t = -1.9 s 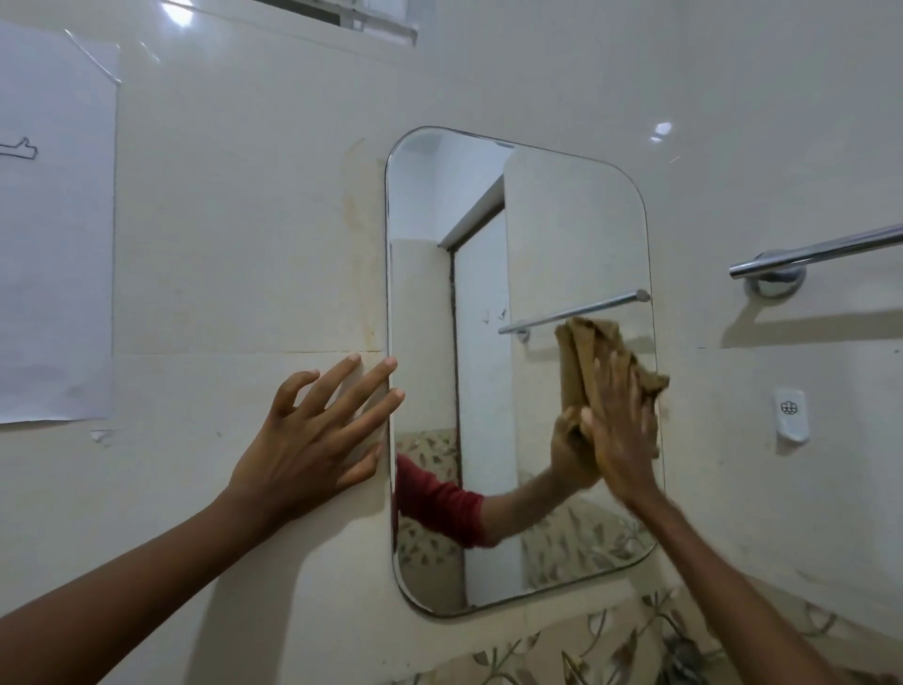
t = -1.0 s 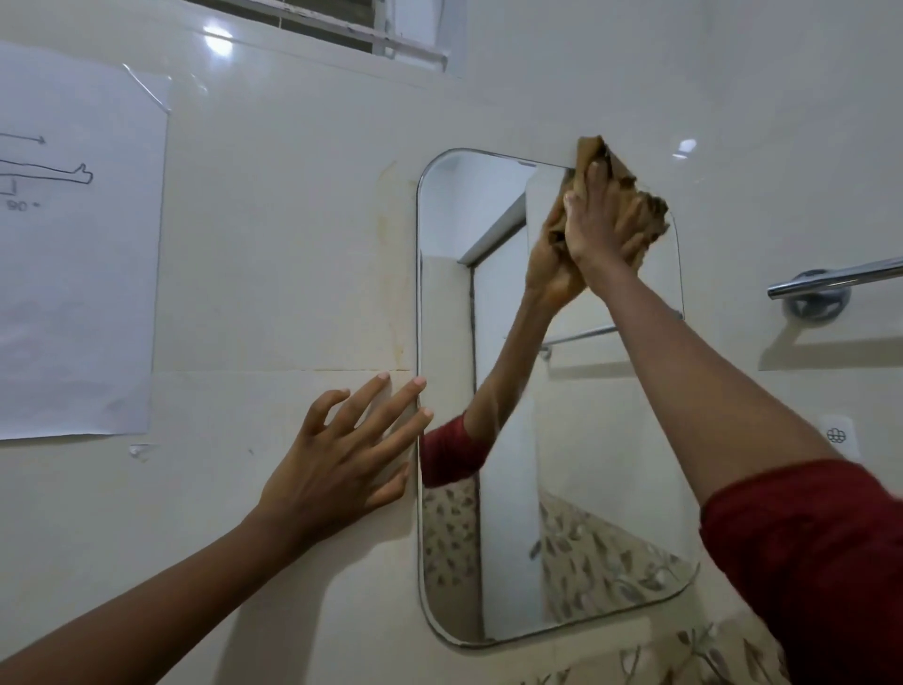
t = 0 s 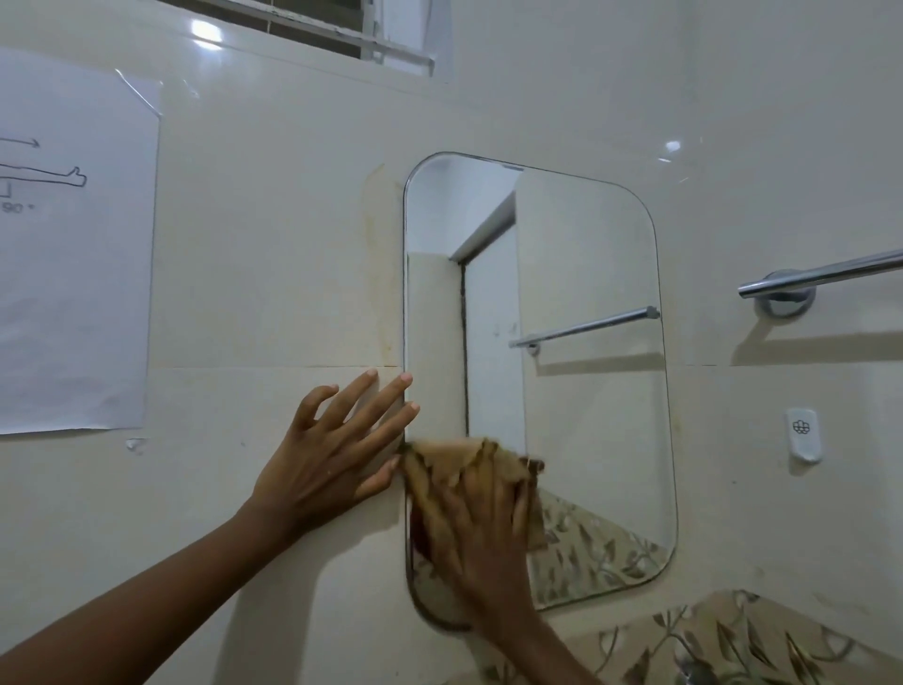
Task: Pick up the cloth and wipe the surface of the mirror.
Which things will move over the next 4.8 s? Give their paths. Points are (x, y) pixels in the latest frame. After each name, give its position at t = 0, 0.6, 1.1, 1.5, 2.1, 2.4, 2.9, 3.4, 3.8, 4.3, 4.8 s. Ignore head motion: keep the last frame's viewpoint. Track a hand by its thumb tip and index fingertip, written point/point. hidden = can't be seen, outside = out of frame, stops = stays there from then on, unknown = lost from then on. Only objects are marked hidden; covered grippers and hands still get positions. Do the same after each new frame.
brown cloth: (470, 477) (485, 166) (464, 449) (475, 607) (523, 407) (500, 412) (480, 467) (493, 194) (641, 285) (523, 353) (490, 428)
right hand: (441, 515)/(438, 460) (442, 180)/(448, 137) (432, 511)/(410, 458) (494, 597)/(463, 592) (522, 357)/(538, 348) (523, 386)/(528, 371) (453, 502)/(444, 461) (507, 222)/(485, 176) (643, 296)/(639, 281) (517, 364)/(518, 336) (488, 450)/(493, 408)

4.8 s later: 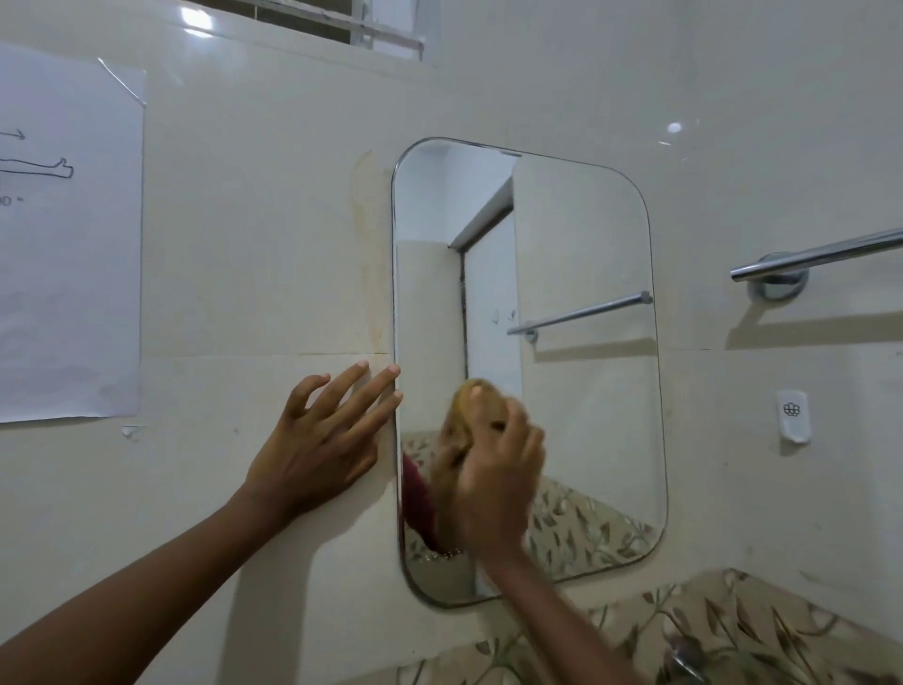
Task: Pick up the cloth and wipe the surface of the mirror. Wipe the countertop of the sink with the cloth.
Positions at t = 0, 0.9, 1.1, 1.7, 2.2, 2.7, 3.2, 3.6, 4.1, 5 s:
brown cloth: (480, 412) (539, 554) (429, 574) outside outside outside outside outside outside outside
left hand: (368, 423)/(384, 385) (364, 422)/(383, 384) (360, 420)/(384, 384) outside outside outside outside outside outside outside
right hand: (478, 434)/(483, 393) (531, 599)/(550, 537) (404, 644)/(422, 560) (384, 676)/outside outside outside outside outside outside outside

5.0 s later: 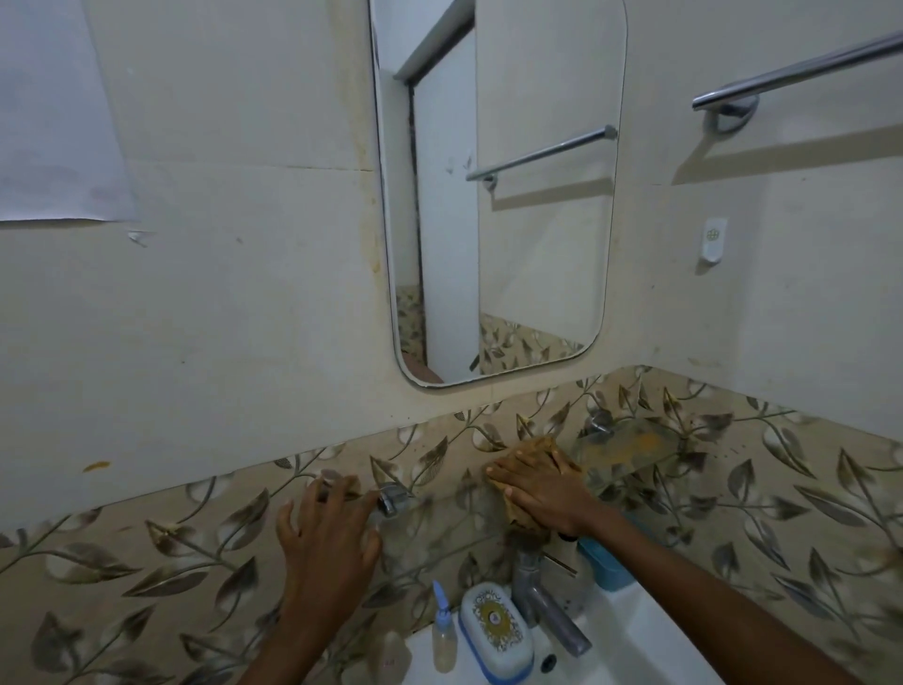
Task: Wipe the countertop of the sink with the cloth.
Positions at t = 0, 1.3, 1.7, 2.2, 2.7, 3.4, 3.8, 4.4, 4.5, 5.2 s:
brown cloth: (539, 473) (635, 436) (644, 440) (588, 466) (501, 505) (297, 612) (220, 679) (422, 655) (501, 679) (654, 552)
left hand: (369, 545)/(370, 516) (381, 523)/(373, 514) (379, 530)/(366, 504) (379, 530)/(371, 523) (363, 526)/(363, 504) outside/(166, 667) outside/(136, 670) (362, 620)/(367, 636) (443, 643)/(443, 660) (632, 536)/(638, 536)
right hand: (506, 485)/(488, 464) (628, 415)/(629, 422) (617, 428)/(618, 425) (547, 453)/(557, 435) (449, 497)/(457, 472) (264, 626)/(248, 588) (234, 612)/(203, 612) (449, 612)/(436, 585) (516, 636)/(506, 614) (672, 547)/(670, 543)

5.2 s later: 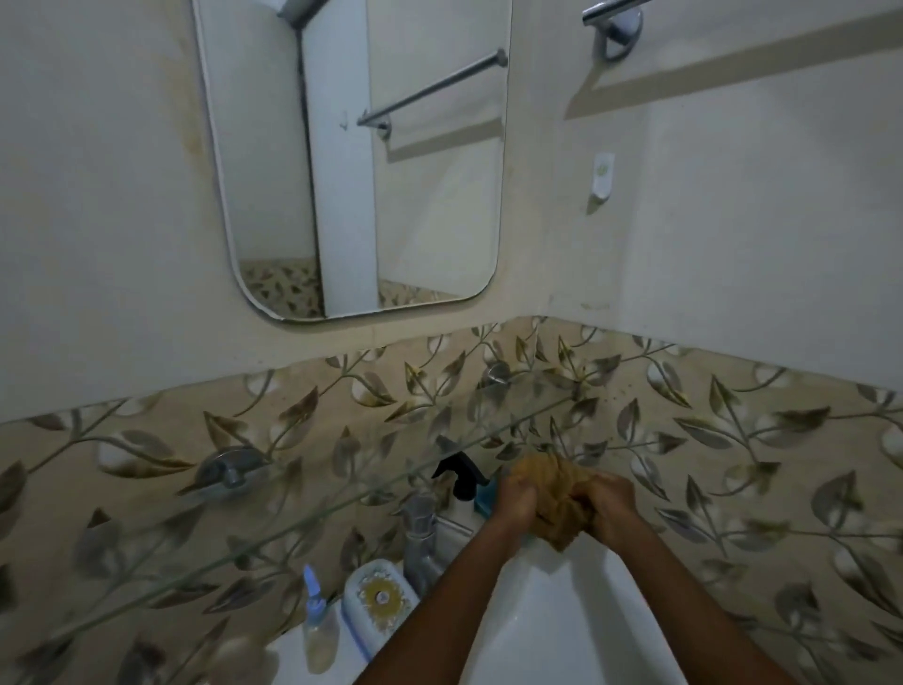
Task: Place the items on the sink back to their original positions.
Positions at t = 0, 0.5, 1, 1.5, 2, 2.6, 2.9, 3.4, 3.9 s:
brown cloth: (550, 497) (529, 522) stops
small beige bottle: (243, 667) (243, 667) (241, 662) (211, 635) (119, 476) (134, 475) (133, 472) (113, 474) (83, 464)
small bottle with blue pump: (319, 630) (319, 630) (319, 630) (322, 617) (345, 597) (293, 419) (293, 425) (285, 437) (285, 437)
left hand: (529, 484)/(536, 485) (502, 548)/(522, 516) (260, 660)/(222, 599) (242, 648)/(228, 617) (164, 487)/(124, 427) (170, 513)/(114, 425) (169, 501)/(84, 411) (144, 466)/(44, 395) (82, 433)/outside
right hand: (567, 492)/(565, 488) (560, 497)/(556, 487) (362, 592)/(358, 583) (290, 639)/(313, 615) (328, 620)/(340, 602) (266, 449)/(281, 419) (275, 468)/(284, 429) (392, 597)/(391, 593) (364, 656)/(411, 578)

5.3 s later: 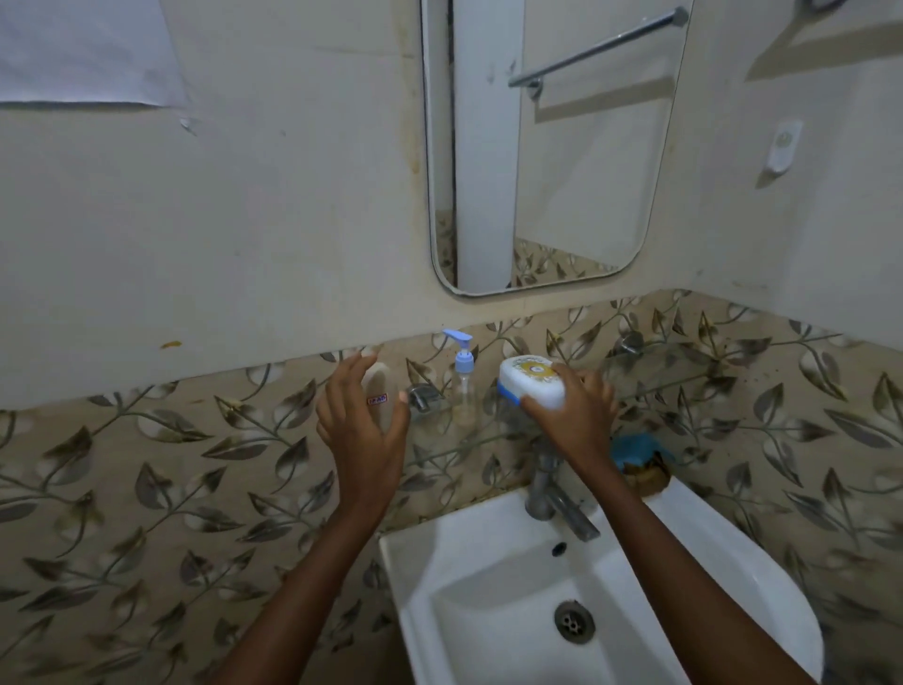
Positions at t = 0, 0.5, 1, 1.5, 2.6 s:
white spray bottle with black trigger: (556, 440) (556, 440) (573, 438) (622, 479) (689, 291)
left hand: (401, 395)/(373, 357) (375, 376)/(360, 351) (371, 376)/(360, 348) (394, 346)/(387, 307) (434, 305)/(456, 305)
right hand: (522, 398)/(556, 367) (641, 463)/(628, 469) (582, 449)/(586, 450) (653, 493)/(671, 490) (684, 291)/(692, 291)

